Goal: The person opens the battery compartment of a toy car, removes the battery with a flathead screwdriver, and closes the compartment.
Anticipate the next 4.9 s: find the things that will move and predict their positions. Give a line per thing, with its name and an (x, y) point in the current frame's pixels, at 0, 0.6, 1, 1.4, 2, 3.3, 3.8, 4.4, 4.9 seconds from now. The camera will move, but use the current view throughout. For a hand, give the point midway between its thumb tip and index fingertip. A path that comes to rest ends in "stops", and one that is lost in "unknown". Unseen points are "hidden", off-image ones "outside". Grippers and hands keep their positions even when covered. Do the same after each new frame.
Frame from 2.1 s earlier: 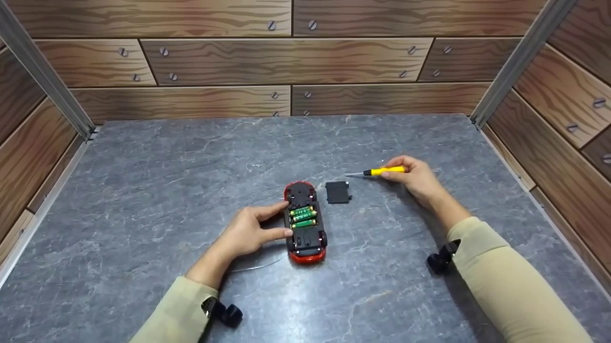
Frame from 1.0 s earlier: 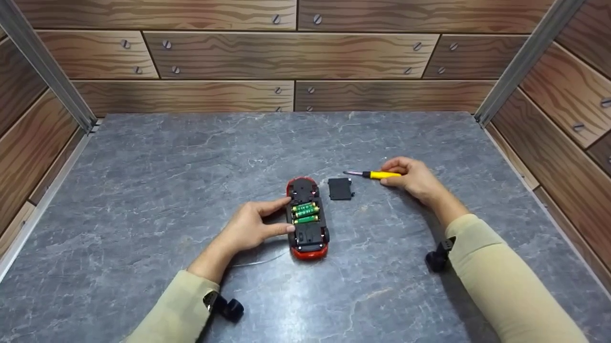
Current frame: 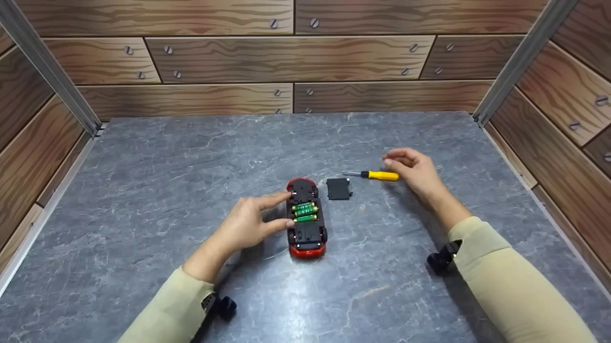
left hand: (302, 213) (314, 253) (316, 258) (317, 260) (311, 258) (295, 242) (294, 237) unknown
right hand: (391, 164) (344, 180) (325, 192) (317, 196) (322, 199) (342, 220) (346, 226) stops

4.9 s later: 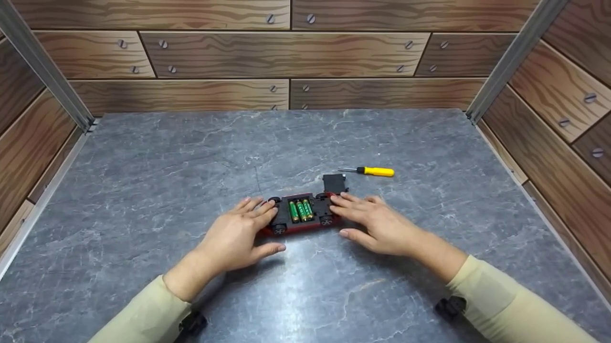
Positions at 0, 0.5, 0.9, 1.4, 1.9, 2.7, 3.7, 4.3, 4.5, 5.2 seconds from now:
green AA battery: (308, 209) (308, 209) (308, 209) (308, 208) (307, 209) (307, 208) (308, 209) (308, 209) (308, 208) (336, 183)
left hand: (291, 230) (289, 213) stops
right hand: (343, 223) (341, 213) (329, 205) (319, 210) (315, 212) (315, 213) (316, 215) (316, 215) (316, 214) (344, 190)

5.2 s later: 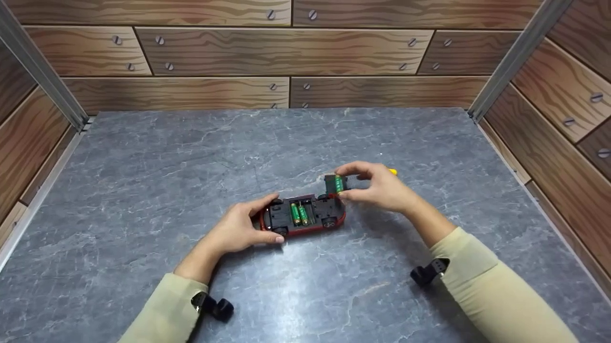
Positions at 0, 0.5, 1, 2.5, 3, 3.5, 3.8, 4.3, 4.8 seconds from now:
green AA battery: (339, 184) (359, 184) (371, 190) (369, 195) stops
right hand: (346, 191) (366, 190) (377, 196) (376, 200) (375, 198) (375, 198) (376, 195) (366, 185) (326, 212)

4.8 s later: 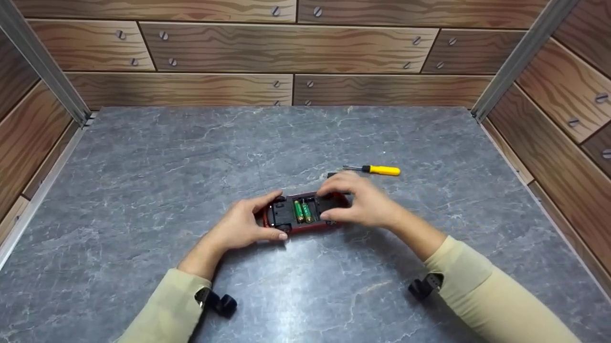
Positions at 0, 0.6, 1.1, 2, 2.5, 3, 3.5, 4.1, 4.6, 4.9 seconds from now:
green AA battery: (306, 212) (306, 212) (306, 210) (306, 211) (307, 210) (307, 210) (307, 210) (310, 203) (340, 179) (362, 177)
right hand: (329, 209) (315, 212) (314, 214) (313, 216) (314, 216) (314, 216) (314, 216) (317, 208) (346, 186) (367, 183)

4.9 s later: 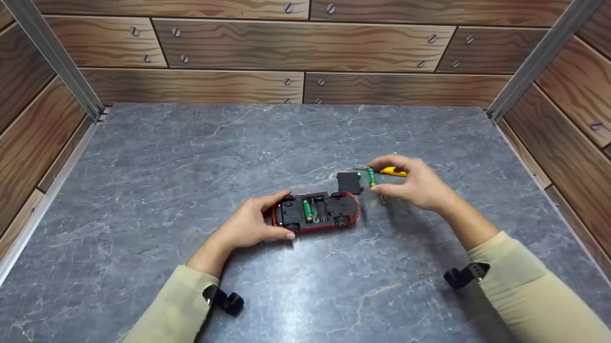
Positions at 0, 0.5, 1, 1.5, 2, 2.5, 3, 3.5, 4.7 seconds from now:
green AA battery: (372, 178) (394, 182) (401, 187) (399, 192) (395, 193) stops
right hand: (377, 184) (398, 187) (405, 193) (402, 198) (400, 197) (399, 197) (398, 198) (398, 198) (401, 193)

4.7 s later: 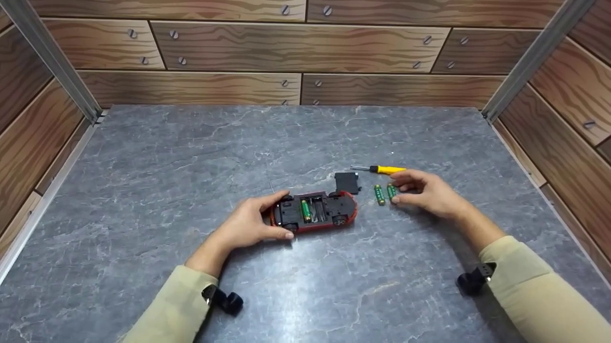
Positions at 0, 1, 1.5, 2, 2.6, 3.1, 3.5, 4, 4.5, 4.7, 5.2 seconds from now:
right hand: (398, 193) (339, 200) (320, 207) (314, 213) stops

